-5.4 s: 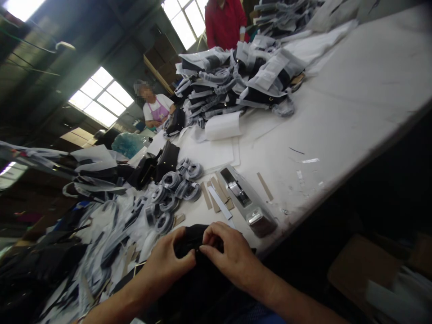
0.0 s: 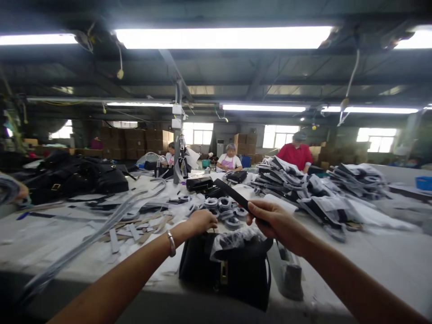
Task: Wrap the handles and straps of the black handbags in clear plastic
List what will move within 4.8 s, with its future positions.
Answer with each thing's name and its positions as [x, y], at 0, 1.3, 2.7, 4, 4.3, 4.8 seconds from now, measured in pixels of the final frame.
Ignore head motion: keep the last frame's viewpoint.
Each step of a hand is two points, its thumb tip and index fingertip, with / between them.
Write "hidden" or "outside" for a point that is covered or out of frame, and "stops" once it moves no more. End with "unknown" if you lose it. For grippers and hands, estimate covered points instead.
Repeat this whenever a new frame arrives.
black handbag with buckled strap: [225, 272] [201, 248] [216, 256] [222, 259] [219, 262] [215, 265]
left hand: [223, 225]/[221, 225] [189, 203]/[192, 195] [215, 213]/[217, 204] [219, 223]/[221, 215] stops
right hand: [248, 204]/[247, 217] [208, 217]/[208, 220] [205, 188]/[200, 191] [237, 214]/[232, 210] [229, 213]/[226, 211] [217, 219]/[212, 216]

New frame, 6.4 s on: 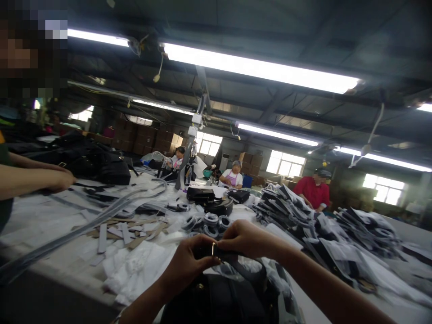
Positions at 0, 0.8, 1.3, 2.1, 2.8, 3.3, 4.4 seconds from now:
black handbag with buckled strap: [219, 299] [220, 305] [220, 305] [218, 313] [216, 311] [221, 316] outside
left hand: [219, 259]/[217, 245] [169, 229]/[169, 227] [215, 244]/[217, 234] [202, 268]/[200, 256] [201, 267]/[200, 255] [203, 277]/[201, 264] [184, 273]/[182, 259]
right hand: [219, 243]/[228, 256] [213, 253]/[210, 240] [210, 242]/[207, 233] [208, 237]/[200, 227] [205, 243]/[212, 251] [202, 260]/[208, 269] [196, 280]/[193, 271]

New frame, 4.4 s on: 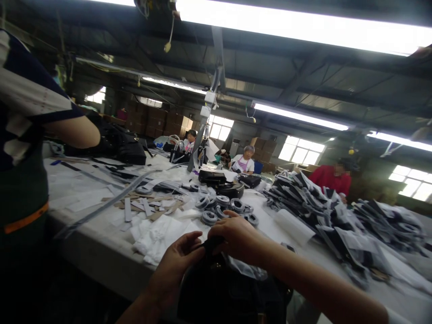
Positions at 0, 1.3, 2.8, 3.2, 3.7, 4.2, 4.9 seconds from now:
black handbag with buckled strap: [229, 293] [252, 287] [253, 291] [251, 295] [246, 297] [247, 300] [240, 300]
clear plastic handle wrap: [248, 268] hidden [291, 239] [278, 235] [285, 233] [281, 220] [277, 219]
left hand: [204, 246]/[201, 234] [238, 212]/[237, 218] [229, 211]/[238, 217] [225, 223]/[225, 230] [215, 255]/[215, 256] [226, 247]/[226, 245] [212, 244]/[216, 246]
right hand: [215, 253]/[212, 245] [244, 218]/[242, 205] [240, 232]/[228, 238] [258, 233]/[245, 223] [260, 217]/[256, 206] [226, 228]/[224, 216] [262, 210]/[251, 209]

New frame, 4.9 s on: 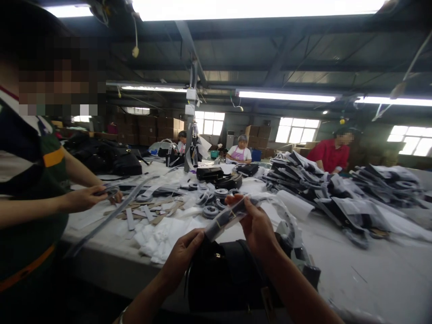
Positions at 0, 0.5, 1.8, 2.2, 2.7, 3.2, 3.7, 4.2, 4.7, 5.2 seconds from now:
black handbag with buckled strap: [233, 277] [232, 269] [234, 262] [233, 261] [233, 259] [230, 259] [231, 256] [233, 260] [236, 256] [236, 255]
clear plastic handle wrap: [260, 200] [242, 202] stops
left hand: [205, 234]/[211, 235] [200, 257]/[200, 250] [209, 244]/[211, 243] [212, 245]/[214, 246] [216, 241]/[218, 241] [213, 250]/[215, 246] [215, 253]/[215, 252] [217, 257]/[216, 256] [218, 257]/[218, 255] [220, 262]/[218, 258]
right hand: [245, 195]/[237, 196] [230, 212]/[228, 220] [218, 246]/[217, 240] [216, 247]/[216, 240] [221, 246]/[224, 243] [219, 251]/[220, 245] [222, 255]/[225, 251] [225, 257]/[226, 246] [227, 258]/[225, 245] [229, 263]/[222, 247]

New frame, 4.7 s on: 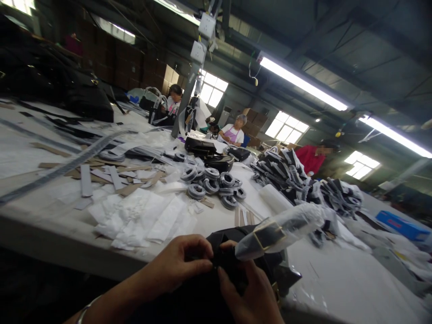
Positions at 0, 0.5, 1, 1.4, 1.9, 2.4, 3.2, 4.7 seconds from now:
black handbag with buckled strap: [236, 268] [237, 266] [247, 264] [262, 271] [260, 280] [252, 275] [240, 252] [241, 253]
clear plastic handle wrap: [283, 229] [283, 229] [283, 229] [289, 211] [276, 203] [246, 206] [256, 198] [256, 198]
left hand: [213, 266]/[212, 261] [213, 271]/[210, 265] [225, 228]/[229, 218] [238, 248]/[231, 244] [234, 246]/[227, 238] [251, 240]/[248, 226] [212, 298]/[210, 307] [179, 321]/[170, 315]
right hand: [223, 269]/[222, 248] [225, 274]/[219, 252] [219, 272]/[216, 253] [224, 271]/[220, 268] [318, 186]/[307, 186] [272, 184]/[263, 193] [217, 298]/[208, 302] [216, 299]/[201, 295]

